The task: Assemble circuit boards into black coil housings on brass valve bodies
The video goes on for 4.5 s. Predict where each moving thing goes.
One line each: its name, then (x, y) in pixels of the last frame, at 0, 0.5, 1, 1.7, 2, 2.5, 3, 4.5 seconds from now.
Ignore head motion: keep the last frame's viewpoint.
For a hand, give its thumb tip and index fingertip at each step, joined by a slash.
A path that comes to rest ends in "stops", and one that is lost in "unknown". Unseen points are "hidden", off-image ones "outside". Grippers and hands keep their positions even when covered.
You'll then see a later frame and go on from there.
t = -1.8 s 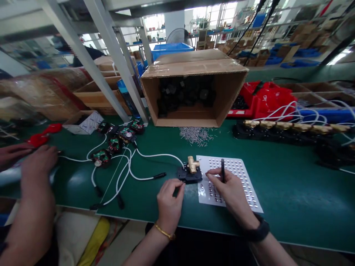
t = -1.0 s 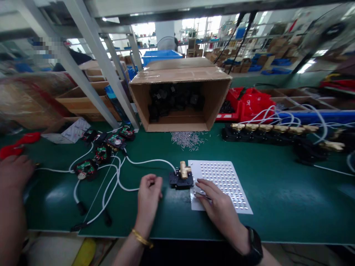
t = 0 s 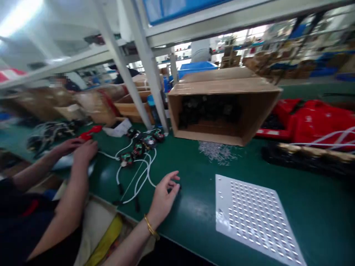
circuit board valve unit with white cable: (126, 159) (122, 158) (154, 181) (207, 190) (225, 225) (227, 228) (217, 211) (204, 197)
black tweezers: hidden hidden (234, 206) (250, 218) (277, 227) (268, 225) (268, 225) (238, 206)
left hand: (177, 185)/(177, 174) (132, 156)/(116, 156) (158, 192)/(162, 168) (213, 205)/(205, 179) (225, 253)/(228, 228) (229, 255)/(234, 210) (219, 240)/(218, 203) (213, 219)/(201, 183)

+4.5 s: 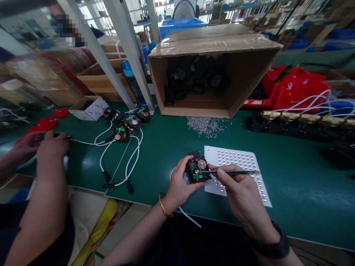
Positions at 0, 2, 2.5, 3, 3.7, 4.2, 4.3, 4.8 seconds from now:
circuit board valve unit with white cable: (197, 168) hidden hidden (197, 164) (198, 166) (215, 175) (214, 175) (200, 168)
black plastic housing cover: hidden hidden (178, 103) (232, 125) (282, 164) (228, 175) (222, 176) (205, 172)
black tweezers: (230, 172) (168, 105) hidden hidden hidden hidden hidden (222, 173)
right hand: (217, 170)/(218, 169) (169, 106)/(170, 103) (175, 108)/(180, 103) (224, 126)/(232, 123) (280, 158)/(272, 153) (231, 173)/(223, 160) (225, 176)/(220, 160) (207, 177)/(204, 169)

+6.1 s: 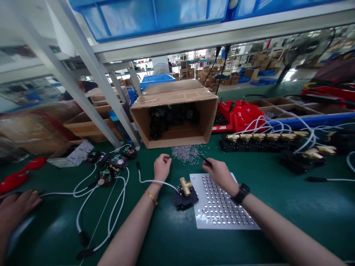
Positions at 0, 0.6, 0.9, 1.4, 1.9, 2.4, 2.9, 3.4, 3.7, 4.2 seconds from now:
black tweezers: (206, 161) (199, 172) (198, 176) (198, 184) (194, 156) (201, 157) (209, 183) (204, 200) (203, 203) (201, 196)
left hand: (172, 159)/(170, 160) (172, 175)/(172, 174) (176, 189)/(176, 189) (174, 195)/(180, 199) (177, 163)/(177, 156) (175, 159)/(178, 159) (166, 205)/(165, 204) (179, 215)/(182, 213) (180, 213)/(182, 212) (177, 205)/(170, 206)
right hand: (205, 170)/(203, 171) (196, 178)/(193, 177) (193, 183)/(192, 185) (193, 186)/(194, 193) (197, 160)/(193, 158) (204, 159)/(203, 163) (205, 185)/(201, 186) (201, 202)/(199, 203) (201, 203)/(198, 205) (197, 206)/(192, 180)

